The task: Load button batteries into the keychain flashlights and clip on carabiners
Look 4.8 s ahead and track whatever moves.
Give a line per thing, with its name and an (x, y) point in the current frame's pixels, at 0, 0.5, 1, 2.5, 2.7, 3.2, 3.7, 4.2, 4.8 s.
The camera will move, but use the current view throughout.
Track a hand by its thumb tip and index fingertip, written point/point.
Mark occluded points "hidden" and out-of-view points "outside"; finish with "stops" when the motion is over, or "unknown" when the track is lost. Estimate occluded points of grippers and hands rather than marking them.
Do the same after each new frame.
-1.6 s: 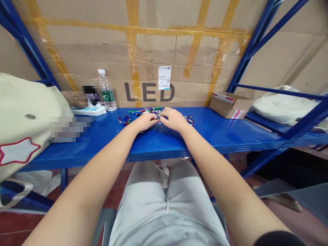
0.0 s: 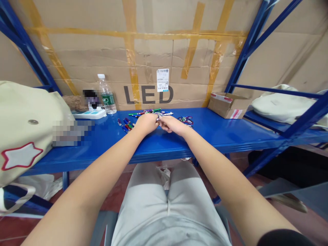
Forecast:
pink carabiner: hidden hidden hidden hidden hidden hidden (189, 121) (188, 116) (161, 114)
right hand: (159, 117)/(161, 124) (159, 121)/(161, 122) (160, 119)/(163, 124) (157, 122)/(160, 125) (177, 114)/(179, 116) (191, 119)/(192, 123) (187, 124)/(190, 126) (187, 116)/(188, 120) (162, 112)/(163, 118)

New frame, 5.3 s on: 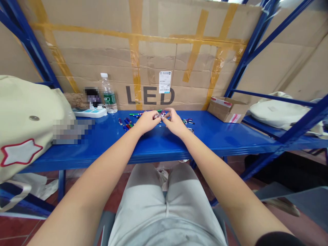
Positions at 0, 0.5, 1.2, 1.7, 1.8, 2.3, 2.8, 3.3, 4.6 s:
left hand: (159, 118)/(155, 121) (162, 117)/(155, 122) (163, 119)/(160, 122) (165, 122)/(163, 125) (164, 120)/(164, 118) (154, 113)/(157, 110) (157, 117)/(158, 117) (158, 120)/(158, 117) (141, 126)/(145, 126)
right hand: (162, 118)/(163, 112) (161, 123)/(161, 123) (164, 119)/(166, 121) (165, 119)/(166, 121) (165, 119)/(165, 122) (170, 118)/(169, 118) (166, 121)/(164, 119) (165, 121)/(164, 120) (163, 125)/(159, 122)

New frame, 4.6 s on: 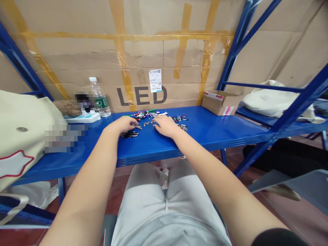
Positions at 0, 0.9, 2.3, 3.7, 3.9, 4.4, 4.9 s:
left hand: (134, 127)/(139, 127) (140, 124)/(141, 123) (143, 125)/(145, 124) (143, 118)/(148, 116) (140, 116)/(145, 116) (137, 116)/(142, 116) (139, 120)/(145, 118)

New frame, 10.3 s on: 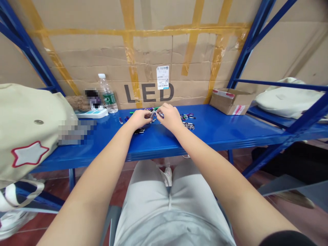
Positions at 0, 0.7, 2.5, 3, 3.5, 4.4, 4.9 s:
silver keychain flashlight: (152, 116) (144, 110) (150, 115) (149, 115) (147, 115) (153, 115) (154, 116)
flashlight end cap with key ring: hidden hidden hidden hidden (171, 111) (156, 113) (157, 112)
right hand: (158, 113)/(158, 114) (149, 123)/(147, 119) (157, 114)/(152, 111) (171, 104)/(168, 101) (172, 113)/(170, 113) (157, 113)/(154, 114) (158, 112)/(156, 113)

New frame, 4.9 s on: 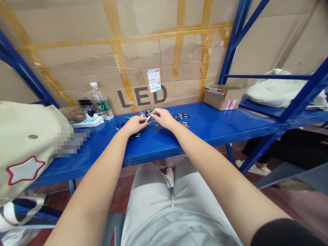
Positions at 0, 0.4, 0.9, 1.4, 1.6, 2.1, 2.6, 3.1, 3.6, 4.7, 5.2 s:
silver keychain flashlight: (148, 119) (149, 117) (150, 114) (146, 116) (145, 115) (141, 114) (148, 115) (149, 116) (149, 117) (148, 117) (150, 114)
left hand: (149, 123)/(147, 126) (149, 120)/(149, 121) (150, 116)/(151, 115) (147, 118)/(148, 116) (146, 117)/(148, 115) (143, 115)/(144, 115) (148, 119)/(148, 118) (151, 119)/(151, 119) (151, 119)/(153, 119) (151, 119)/(154, 116) (151, 117)/(153, 114)
right hand: (152, 115)/(150, 116) (154, 115)/(155, 118) (155, 110)/(156, 115) (151, 120)/(151, 121) (147, 132)/(146, 130) (153, 125)/(148, 124) (154, 115)/(152, 111) (154, 115)/(151, 112) (154, 115)/(152, 115) (152, 114)/(154, 118) (153, 109)/(155, 118)

